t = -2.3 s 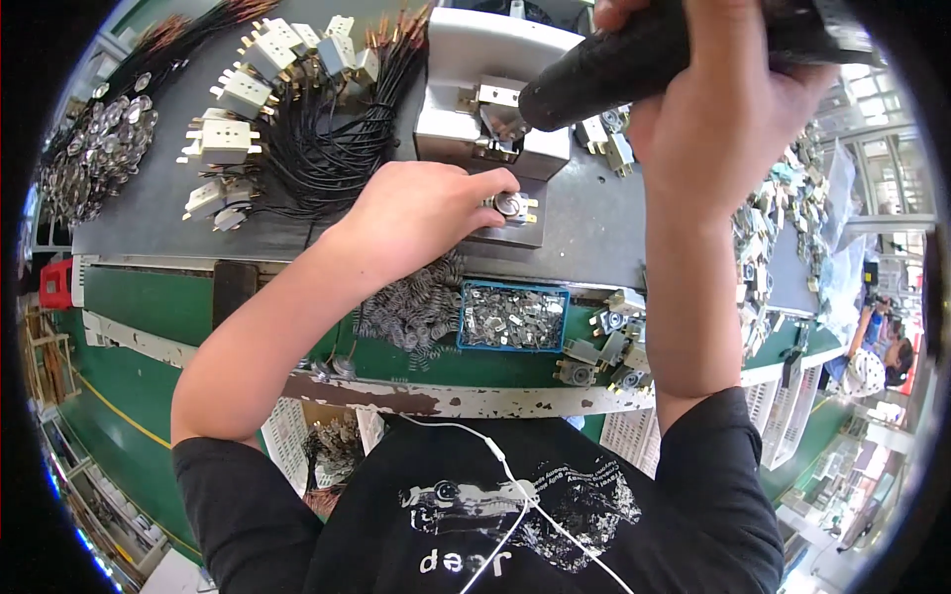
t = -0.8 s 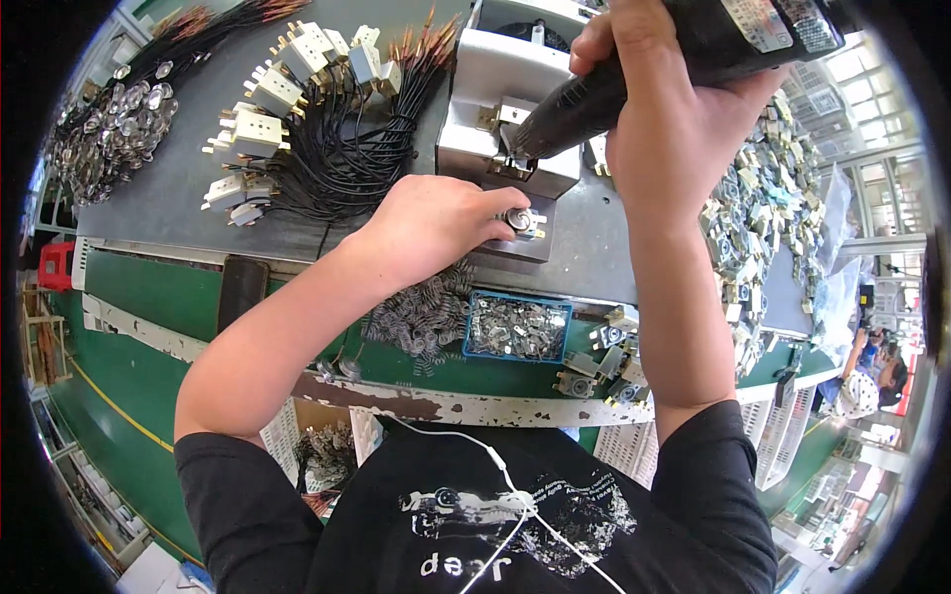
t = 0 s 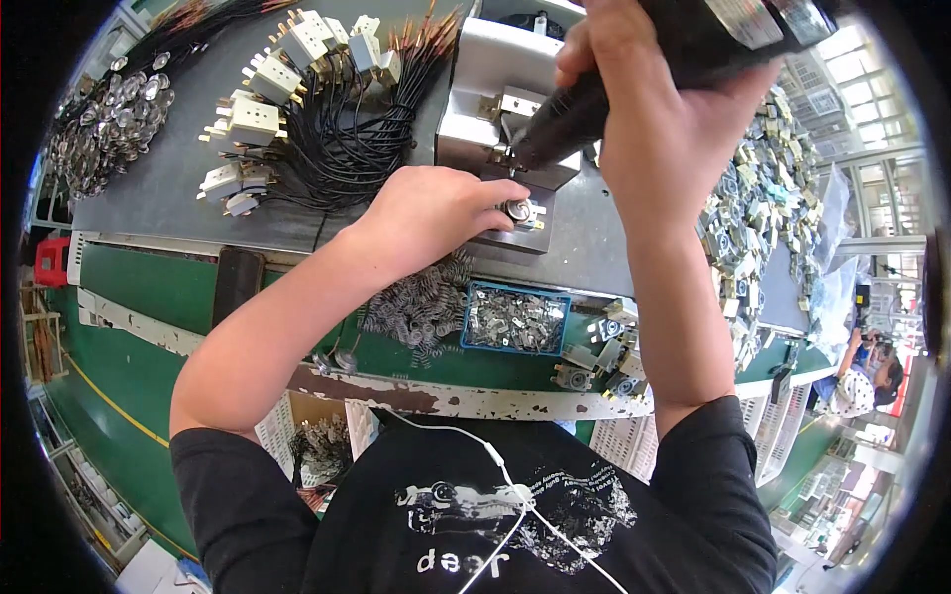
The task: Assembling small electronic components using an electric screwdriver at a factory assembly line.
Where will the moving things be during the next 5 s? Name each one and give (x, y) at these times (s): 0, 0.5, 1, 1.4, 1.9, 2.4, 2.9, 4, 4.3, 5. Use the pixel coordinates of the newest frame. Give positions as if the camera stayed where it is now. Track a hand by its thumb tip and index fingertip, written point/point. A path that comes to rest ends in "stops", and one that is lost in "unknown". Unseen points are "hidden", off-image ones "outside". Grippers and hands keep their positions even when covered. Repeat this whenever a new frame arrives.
black electric screwdriver: (669, 52) (707, 126) (697, 128) (690, 128) (665, 145) (632, 169) (715, 89) (596, 107) (600, 139) (552, 139)
left hand: (504, 225)/(514, 193) (501, 221)/(508, 190) (504, 225)/(507, 191) (505, 222)/(512, 191) (503, 219)/(514, 192) (507, 317)/(517, 310) (513, 327)/(524, 317) (488, 209)/(485, 202) (486, 220)/(486, 211) (484, 222)/(482, 213)
right hand: outside (662, 61)/(674, 54) (671, 126)/(679, 114) (655, 111)/(663, 103) (607, 75)/(627, 53) (713, 109)/(737, 90) outside outside (565, 34)/outside (488, 44)/outside

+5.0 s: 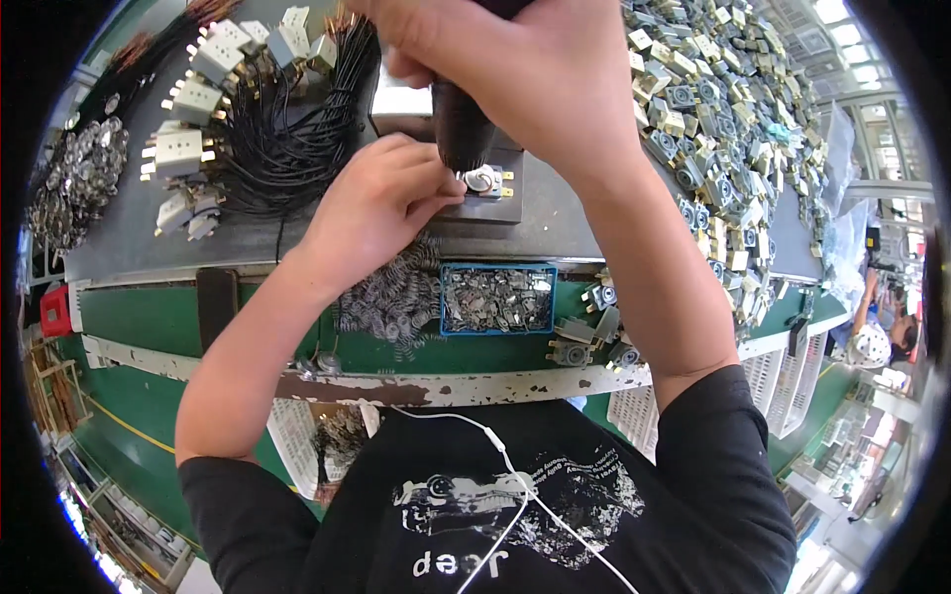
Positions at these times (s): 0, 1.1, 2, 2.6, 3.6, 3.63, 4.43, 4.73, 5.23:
black electric screwdriver: (467, 97) (678, 12) (597, 46) stops
thermostat housing with brass terminals: (481, 181) (494, 183) (182, 100) hidden hidden hidden hidden hidden hidden
left hand: (447, 198)/(442, 189) (479, 207)/(487, 171) (172, 108)/(175, 66) (254, 308)/(249, 282) (241, 314)/(200, 286) (240, 316)/(199, 288) (141, 370)/(132, 358) (140, 378)/(130, 366) (380, 363)/(379, 346)

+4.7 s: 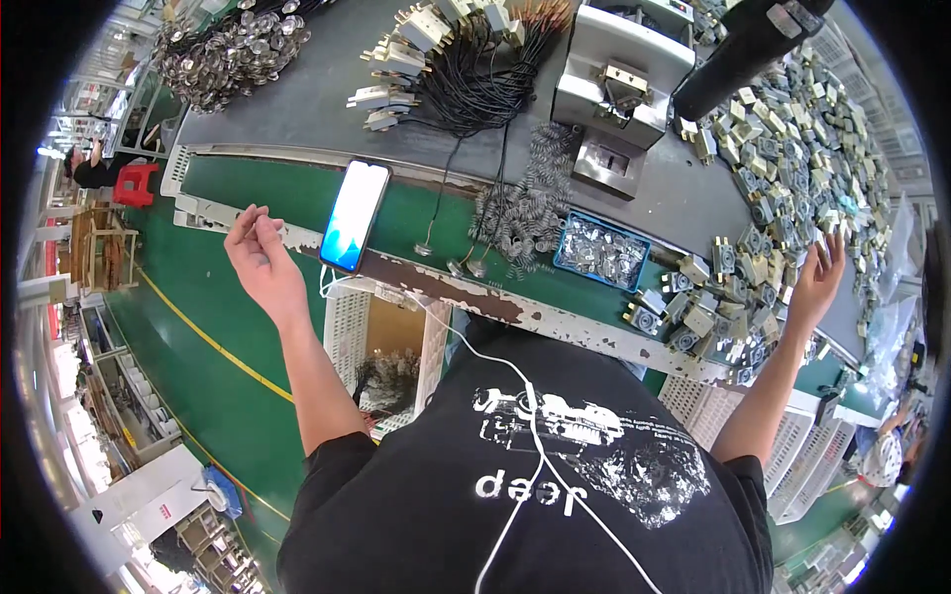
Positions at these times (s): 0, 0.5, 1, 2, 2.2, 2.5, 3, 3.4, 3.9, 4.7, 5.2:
thermostat housing with brass terminals: hidden hidden (784, 226) (659, 190) (658, 187) (637, 164) (611, 163) (606, 169) (610, 156) stops
round metal capsule with black lead: (474, 267) (474, 267) (474, 267) (474, 267) (474, 267) (474, 267) (474, 267) (474, 267) (474, 267) (471, 263) (619, 210)
small coil spring: hidden hidden hidden hidden hidden (534, 253) (529, 139) (526, 127) (510, 113) (477, 120) (540, 129)
left hand: (265, 217)/(257, 206) (488, 280)/(494, 265) (491, 263)/(497, 253) (528, 274)/(531, 264) (532, 280)/(530, 272) (540, 260)/(546, 244) (526, 151)/(532, 134) (521, 137)/(530, 122) (510, 122)/(518, 104) (478, 133)/(485, 116) (524, 104)/(527, 95)
right hand: (815, 246)/(837, 231) (786, 258)/(813, 239) (780, 240)/(793, 211) (659, 210)/(664, 171) (658, 206)/(665, 169) (642, 184)/(640, 151) (606, 185)/(611, 152) (622, 184)/(609, 153) (623, 173)/(612, 145) (500, 278)/(488, 258) (626, 207)/(608, 207)

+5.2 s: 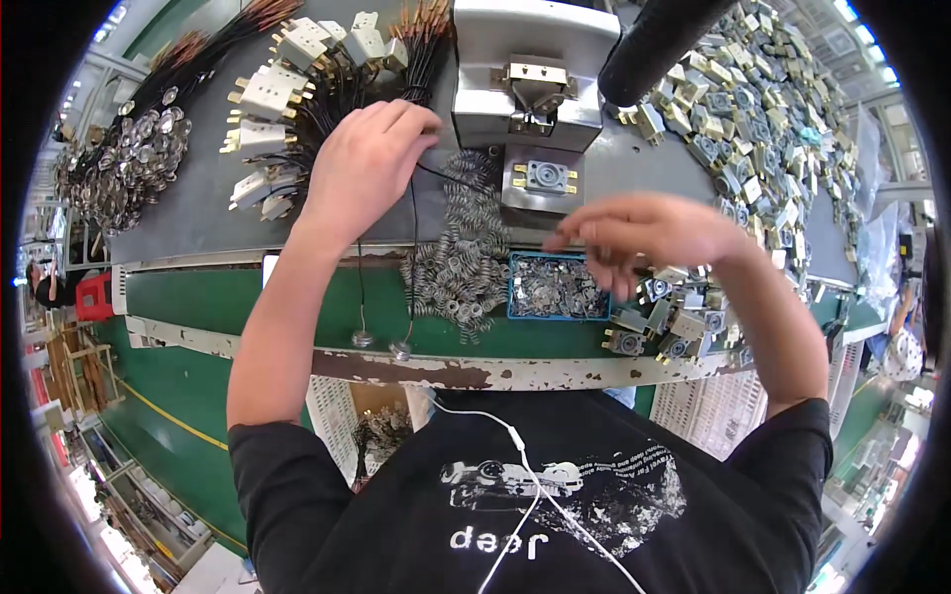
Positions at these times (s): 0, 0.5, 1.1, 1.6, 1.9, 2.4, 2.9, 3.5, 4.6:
black electric screwdriver: (661, 42) (661, 42) (661, 42) (661, 42) (661, 42) (661, 42) (661, 42) (661, 42) (726, 48)
round metal capsule with black lead: (572, 238) (594, 223) (612, 247) (614, 216) (591, 209) (607, 166) (577, 211) (562, 239) (555, 179)
small coil spring: (454, 170) (533, 166) (543, 169) (551, 172) (551, 172) (551, 172) (551, 172) (551, 172) hidden
left hand: (432, 139)/(432, 127) (522, 173)/(520, 157) (546, 181)/(540, 169) (519, 221)/(532, 208) (503, 201)/(510, 190) (538, 223)/(543, 208) (517, 226)/(514, 210) (530, 251)/(547, 216) (538, 188)/(541, 164)
right hand: (581, 234)/(559, 234) (586, 242)/(575, 211) (598, 269)/(600, 218) (601, 236)/(592, 201) (600, 201)/(561, 185) (617, 175)/(600, 141) (574, 231)/(549, 202) (626, 213)/(612, 164) outside

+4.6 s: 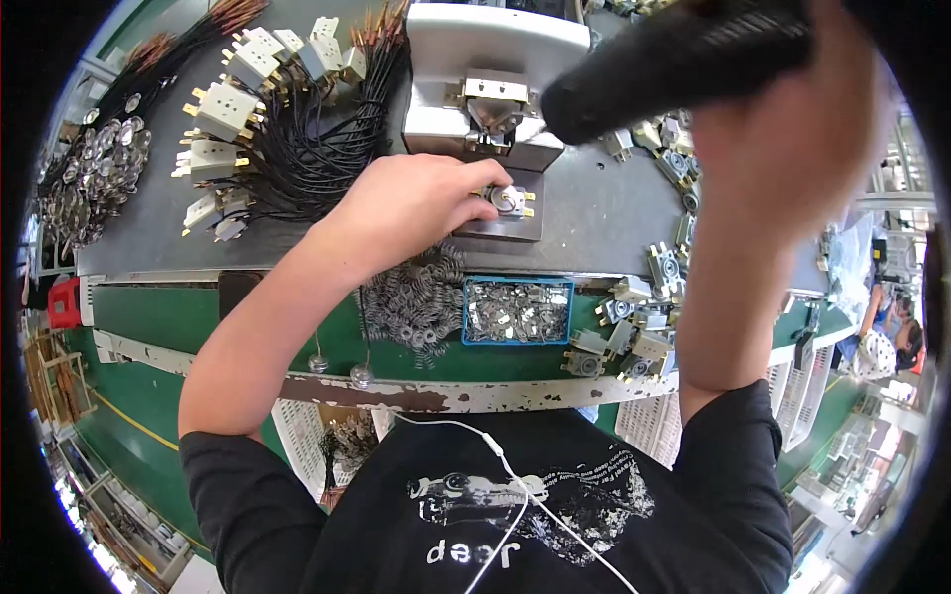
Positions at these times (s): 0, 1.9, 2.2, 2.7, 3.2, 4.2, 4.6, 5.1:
black electric screwdriver: (698, 59) (689, 90) (670, 95) (649, 100) (633, 105) (669, 52) (654, 18) (559, 21)
left hand: (488, 209)/(493, 183) (485, 212)/(490, 179) (488, 212)/(490, 179) (489, 210)/(496, 182) (482, 212)/(488, 183) (499, 323)/(517, 309) (507, 321)/(510, 316) (510, 328)/(516, 314)
right hand: outside (565, 21)/(589, 10) (613, 85)/(653, 73) (583, 105)/(623, 88) (512, 83)/(539, 54) outside outside outside

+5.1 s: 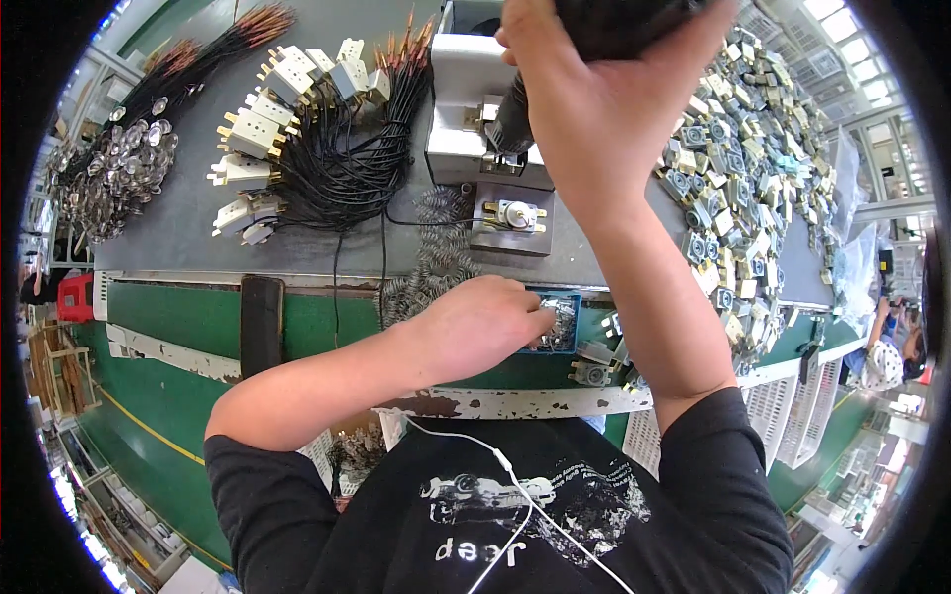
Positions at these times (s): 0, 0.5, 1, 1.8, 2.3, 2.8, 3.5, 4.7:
black electric screwdriver: (572, 52) (647, 105) (591, 107) (527, 126) (533, 132) (693, 83) (627, 98) (627, 98)
thermostat housing with brass terminals: (517, 217) (520, 217) (515, 218) (522, 216) (523, 218) (534, 226) (259, 113) hidden
thermostat housing with brass terminals: hidden hidden hidden hidden hidden hidden (679, 177) (631, 201)
left hand: (523, 339)/(529, 326) (497, 234)/(491, 225) (482, 229)/(485, 220) (498, 224)/(479, 204) (497, 227)/(480, 204) (515, 242)/(536, 208) (253, 109)/(244, 80) (463, 198)/(451, 195)
right hand: outside (602, 34)/outside (506, 69)/outside (450, 66)/outside (455, 102)/outside (642, 47)/(656, 3) (674, 186)/(681, 168) (648, 221)/(651, 179)

